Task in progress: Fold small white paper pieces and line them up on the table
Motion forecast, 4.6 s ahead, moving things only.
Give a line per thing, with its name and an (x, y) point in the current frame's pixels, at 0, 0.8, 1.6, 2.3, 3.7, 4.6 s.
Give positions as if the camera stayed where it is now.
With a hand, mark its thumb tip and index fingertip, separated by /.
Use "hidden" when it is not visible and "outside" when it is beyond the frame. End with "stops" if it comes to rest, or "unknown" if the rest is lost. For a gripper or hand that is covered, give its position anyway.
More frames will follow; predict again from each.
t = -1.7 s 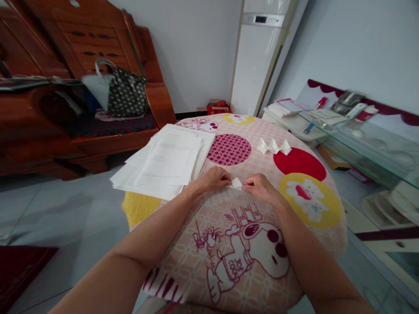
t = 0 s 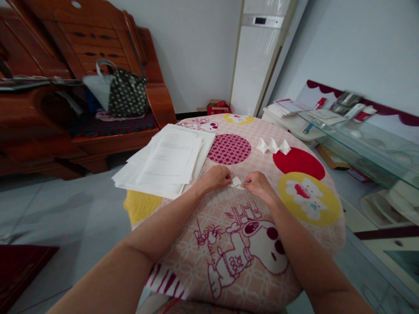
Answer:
small folded white paper: (236, 183) (238, 183) (238, 182) (243, 184) (245, 179) (247, 172)
left hand: (229, 180)/(226, 182) (232, 182)/(237, 185) (232, 183)/(235, 178) (240, 180)/(239, 180) (244, 180)/(235, 184) (238, 166)/(237, 173)
right hand: (243, 185)/(245, 188) (241, 188)/(244, 187) (241, 186)/(243, 185) (241, 179)/(245, 184) (245, 177)/(249, 181) (249, 169)/(251, 175)

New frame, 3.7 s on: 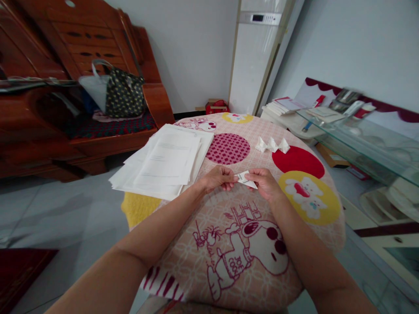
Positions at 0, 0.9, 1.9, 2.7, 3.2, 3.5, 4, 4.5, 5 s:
small folded white paper: (244, 179) (246, 172) (241, 171) (236, 172) (238, 179) (238, 178) (236, 182) stops
left hand: (243, 180)/(234, 184) (237, 166)/(236, 173) (238, 172)/(237, 172) (236, 168)/(230, 171) (241, 176)/(238, 176) (239, 176)/(238, 174) (240, 172)/(236, 182) (242, 174)/(233, 179) (242, 180)/(242, 176)
right hand: (244, 176)/(248, 181) (248, 169)/(250, 175) (242, 172)/(246, 183) (244, 169)/(237, 176) (241, 174)/(240, 180) (241, 176)/(243, 181) (240, 179)/(238, 178) (239, 177)/(238, 175) (239, 178)/(240, 173)

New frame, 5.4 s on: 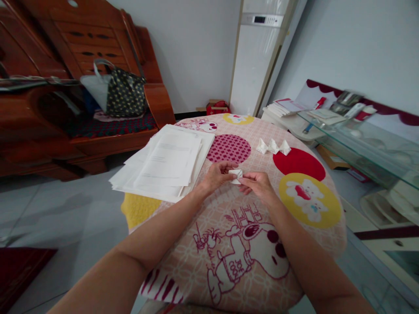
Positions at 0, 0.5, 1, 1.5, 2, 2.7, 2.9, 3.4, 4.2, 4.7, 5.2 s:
small folded white paper: (237, 176) (238, 178) (237, 177) (236, 182) (240, 182) (238, 190) stops
left hand: (238, 177)/(237, 168) (240, 177)/(236, 178) (239, 172)/(233, 178) (239, 179)/(232, 183) (240, 186)/(231, 190) (231, 189)/(237, 191) (231, 194)/(237, 192) (232, 193)/(235, 193) (233, 183)/(233, 185) stops
right hand: (238, 179)/(238, 180) (239, 179)/(240, 184) (238, 181)/(240, 190) (238, 186)/(243, 193) (242, 180)/(246, 186) (237, 183)/(238, 185) (241, 185)/(238, 189) (237, 194)/(237, 196) (242, 186)/(241, 190) (241, 186)/(241, 189) (242, 185)/(241, 187)

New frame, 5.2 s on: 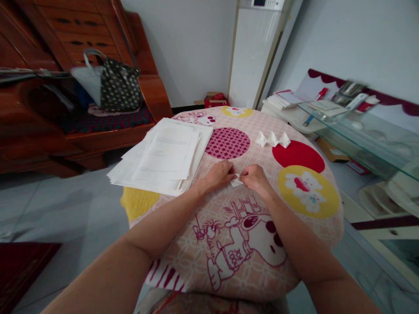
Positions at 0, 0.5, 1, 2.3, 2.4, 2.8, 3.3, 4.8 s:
small folded white paper: (236, 181) (237, 182) (237, 183) (236, 172) (237, 175) stops
left hand: (234, 176)/(232, 176) (235, 176)/(234, 176) (236, 178)/(237, 175) (238, 168)/(237, 167) (238, 169)/(238, 168) (238, 173)/(232, 178) (236, 177)/(231, 181) (244, 170)/(235, 179)

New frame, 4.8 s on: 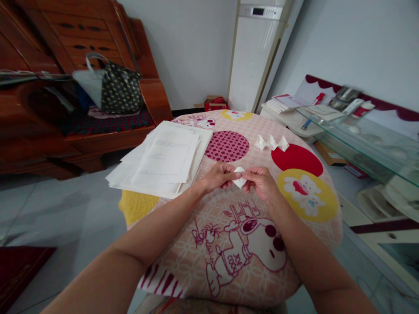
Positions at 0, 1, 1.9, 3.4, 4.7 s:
small folded white paper: (240, 177) (234, 177) (233, 186) (232, 182) (233, 180)
left hand: (243, 173)/(234, 182) (233, 172)/(228, 177) (226, 186)/(231, 184) (227, 181)/(223, 185) (228, 181)/(225, 181)

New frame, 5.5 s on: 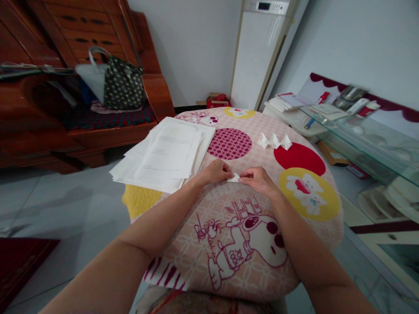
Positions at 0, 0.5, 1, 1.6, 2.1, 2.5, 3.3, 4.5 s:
small folded white paper: (235, 178) (239, 177) (241, 177) (241, 177) (240, 170) (239, 171) (234, 174) (236, 177)
left hand: (232, 176)/(227, 180) (237, 177)/(234, 180) (236, 183)/(235, 185) (238, 184)/(235, 182) (240, 171)/(237, 172) (239, 177)/(237, 173) (229, 178)/(231, 175) (231, 173)/(233, 173)
right hand: (239, 180)/(239, 181) (238, 178)/(243, 182) (239, 179)/(245, 183) (240, 179)/(244, 182) (240, 173)/(241, 175) (239, 178)/(237, 171) (237, 177)/(234, 177) (241, 174)/(240, 178)

